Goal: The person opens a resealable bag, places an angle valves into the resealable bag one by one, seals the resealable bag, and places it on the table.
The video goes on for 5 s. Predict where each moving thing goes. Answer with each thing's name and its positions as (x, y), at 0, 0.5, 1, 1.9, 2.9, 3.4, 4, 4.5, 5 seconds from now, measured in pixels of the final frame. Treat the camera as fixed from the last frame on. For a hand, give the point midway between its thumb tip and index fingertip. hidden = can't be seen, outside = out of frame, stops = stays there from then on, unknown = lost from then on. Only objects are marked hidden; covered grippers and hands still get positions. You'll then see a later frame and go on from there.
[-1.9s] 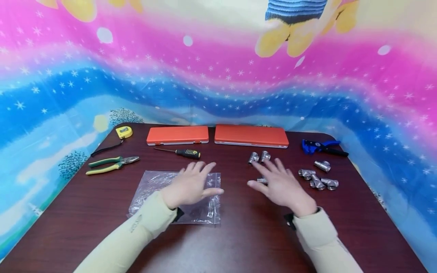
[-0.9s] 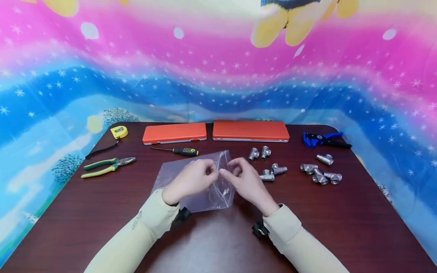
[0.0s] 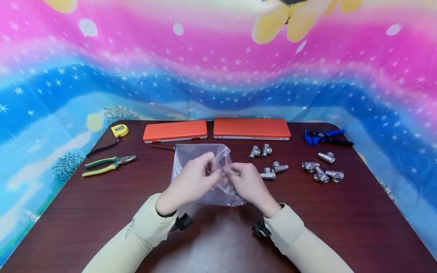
clear resealable plastic bag: (207, 174) (203, 173) (196, 176) (206, 191) (205, 181) (203, 190) (207, 187) (211, 189) (212, 190)
left hand: (212, 173) (209, 168) (197, 168) (199, 180) (202, 179) (192, 168) (204, 182) (211, 188) (221, 187)
right hand: (220, 170) (224, 173) (215, 178) (222, 176) (229, 175) (220, 187) (224, 190) (238, 176) (235, 184)

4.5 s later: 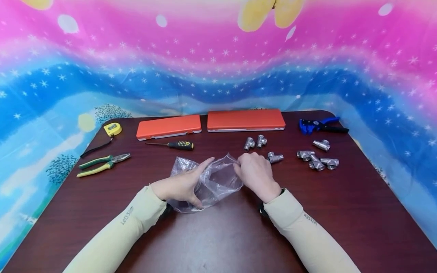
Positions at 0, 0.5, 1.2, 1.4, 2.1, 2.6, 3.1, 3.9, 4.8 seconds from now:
metal angle valve: (275, 158) (275, 158) (275, 158) (275, 158) (274, 157) (267, 154) (223, 175) (233, 184) (233, 184)
left hand: (205, 182) (215, 181) (213, 182) stops
right hand: (232, 170) (228, 178) (272, 151) (271, 157) (273, 162) (263, 157) (222, 176) (250, 166) (250, 170)

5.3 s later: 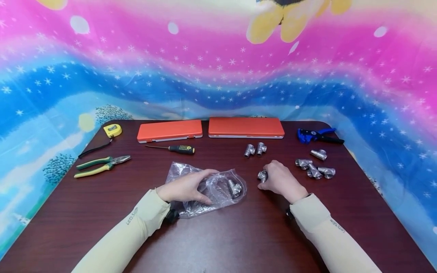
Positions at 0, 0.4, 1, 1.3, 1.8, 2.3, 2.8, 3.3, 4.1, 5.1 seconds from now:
metal angle valve: (263, 176) (250, 180) (223, 187) (222, 189) (222, 189) (222, 189) (222, 189) hidden hidden hidden
metal angle valve: (262, 149) (262, 149) (262, 149) (262, 149) (262, 149) (262, 149) (254, 180) (226, 184) stops
metal angle valve: (250, 150) (250, 150) (250, 150) (250, 150) (250, 150) (250, 150) (250, 150) (250, 150) (250, 150) (257, 159)
right hand: (258, 178) (243, 183) (219, 187) (248, 170) (261, 148) (258, 151) (250, 180) (222, 186) (251, 158) (252, 161)

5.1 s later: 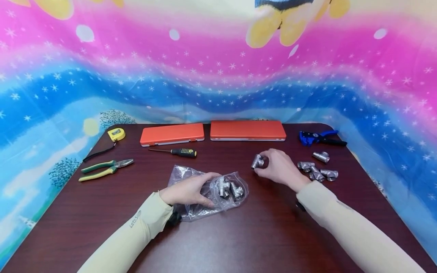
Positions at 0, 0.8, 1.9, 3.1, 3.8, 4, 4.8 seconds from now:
metal angle valve: (258, 162) (228, 191) hidden hidden hidden hidden hidden
metal angle valve: (321, 157) (321, 157) (321, 157) hidden (244, 188) (230, 187) hidden
right hand: (254, 163) (220, 192) (328, 158) unknown

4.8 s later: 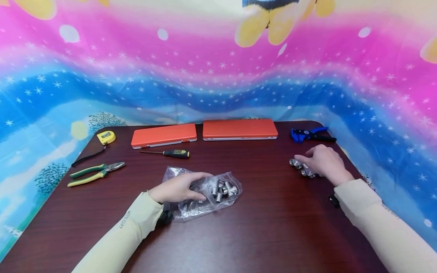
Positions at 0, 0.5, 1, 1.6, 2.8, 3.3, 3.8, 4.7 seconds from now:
metal angle valve: (296, 163) (297, 164) (289, 157) (232, 186) (220, 191) (223, 193) stops
right hand: (294, 159) (295, 165) (283, 160) (230, 189) (217, 187) (253, 172) (319, 170) unknown

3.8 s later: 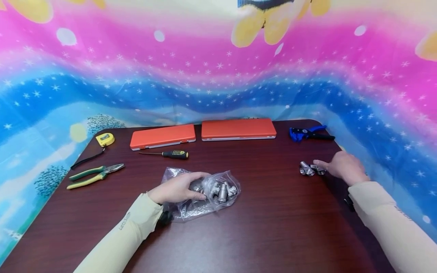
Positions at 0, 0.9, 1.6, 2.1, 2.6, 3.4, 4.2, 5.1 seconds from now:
metal angle valve: (319, 169) hidden (228, 187) hidden hidden hidden hidden hidden
metal angle valve: (307, 169) (307, 169) (307, 169) (307, 169) (307, 169) (293, 172) (226, 188) hidden

